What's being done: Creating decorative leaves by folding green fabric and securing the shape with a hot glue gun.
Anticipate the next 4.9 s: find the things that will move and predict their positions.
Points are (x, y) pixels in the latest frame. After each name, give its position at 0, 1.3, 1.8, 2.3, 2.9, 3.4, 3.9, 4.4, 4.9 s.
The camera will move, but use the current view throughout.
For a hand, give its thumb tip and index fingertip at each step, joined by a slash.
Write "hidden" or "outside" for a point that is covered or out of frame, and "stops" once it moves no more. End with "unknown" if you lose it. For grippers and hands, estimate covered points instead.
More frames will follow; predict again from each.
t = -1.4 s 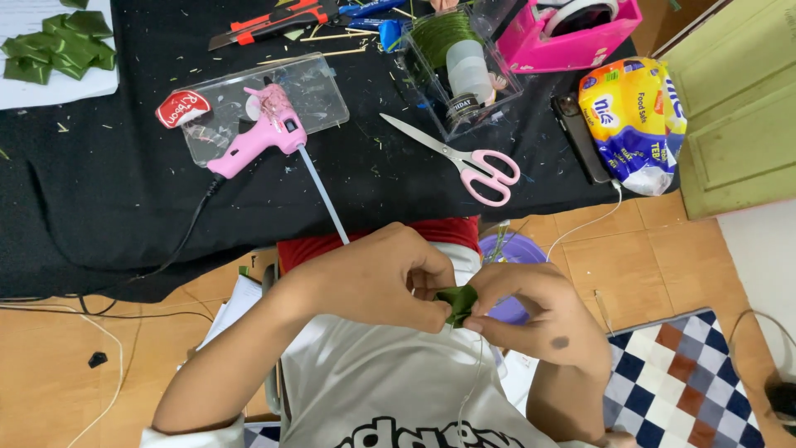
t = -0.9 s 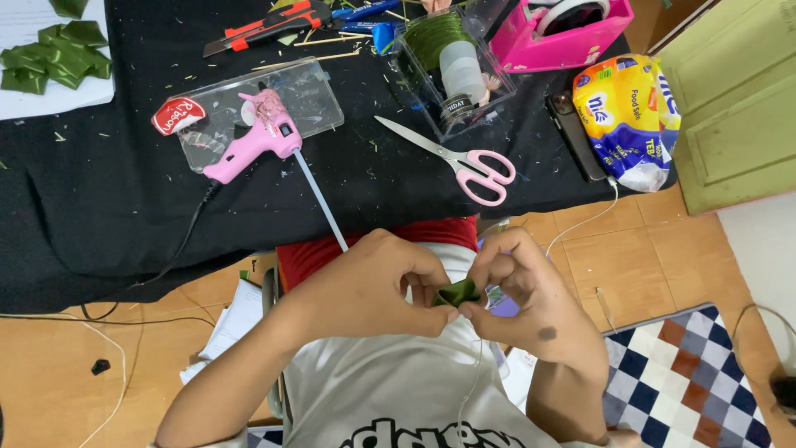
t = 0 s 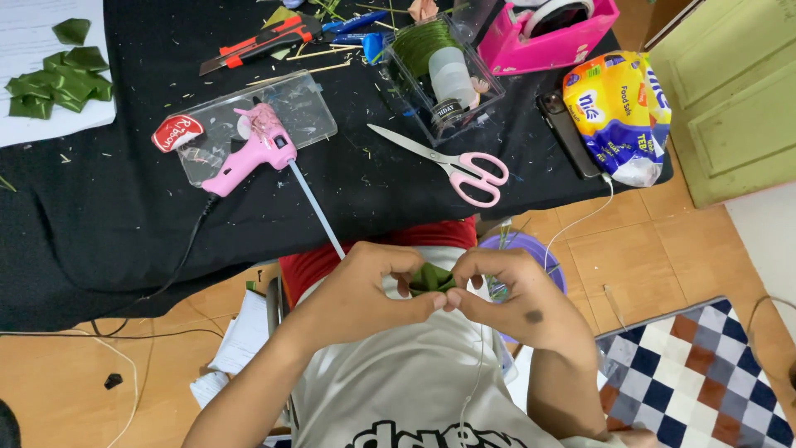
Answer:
folded green fabric leaf: (432, 279) (416, 261) (331, 213) (322, 214) (322, 215) (333, 219) (333, 216) (350, 198) (390, 225)
pink-handled scissors: (445, 162) (445, 162) (454, 181) (427, 261) (419, 276) (419, 275) (445, 259) (464, 182) (440, 164)
left hand: (439, 303)/(435, 299) (427, 273)/(428, 269) (328, 211)/(341, 223) (320, 223)/(334, 232) (319, 224)/(334, 236) (336, 228)/(350, 243) (328, 227)/(346, 231) (356, 208)/(371, 212) (397, 242)/(396, 248)
right hand: (452, 295)/(454, 297) (437, 265)/(432, 266) (475, 213)/(474, 167) (444, 324)/(443, 263) (439, 309)/(431, 272) (430, 315)/(429, 277) (443, 292)/(446, 251) (484, 214)/(499, 186) (416, 242)/(408, 226)

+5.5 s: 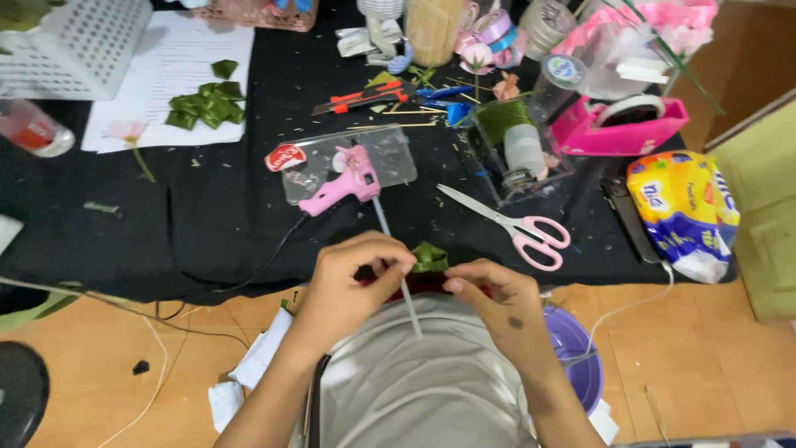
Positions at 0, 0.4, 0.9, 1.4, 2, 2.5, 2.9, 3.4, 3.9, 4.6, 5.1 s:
folded green fabric leaf: (428, 258) (208, 59) stops
pink hot glue gun: (352, 179) (352, 179) (358, 175) (351, 164) (380, 267) (421, 317) (424, 310) (416, 307) (425, 313) (392, 230) (355, 183)
green fabric strip: hidden hidden hidden (492, 116) (507, 232) (508, 275) (507, 277) (509, 274) (507, 274) (508, 276) (492, 268)
left hand: (407, 266)/(415, 263) (216, 150)/(205, 135) (325, 193)/(338, 182) (329, 194)/(334, 158) (393, 280)/(399, 263) (445, 323)/(423, 310) (441, 317)/(428, 304) (432, 318)/(419, 299) (443, 325)/(426, 311) (384, 245)/(381, 214) (385, 240)/(392, 202)
right hand: (448, 281)/(445, 271) (527, 266)/(530, 279) (540, 135)/(542, 130) (507, 112)/(499, 106) (505, 240)/(511, 236) (496, 289)/(501, 254) (498, 288)/(501, 253) (499, 287)/(504, 251) (498, 286)/(503, 249) (507, 287)/(510, 249) (494, 283)/(508, 245)

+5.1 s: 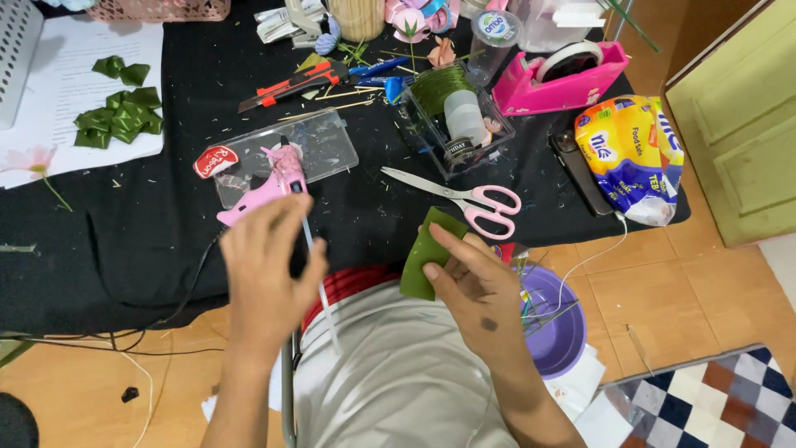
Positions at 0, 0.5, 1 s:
left hand: (317, 241)/(312, 202) (403, 289)/(396, 292) (405, 283)/(403, 286)
right hand: (435, 269)/(443, 228) (422, 293)/(430, 241) (418, 285)/(426, 245)

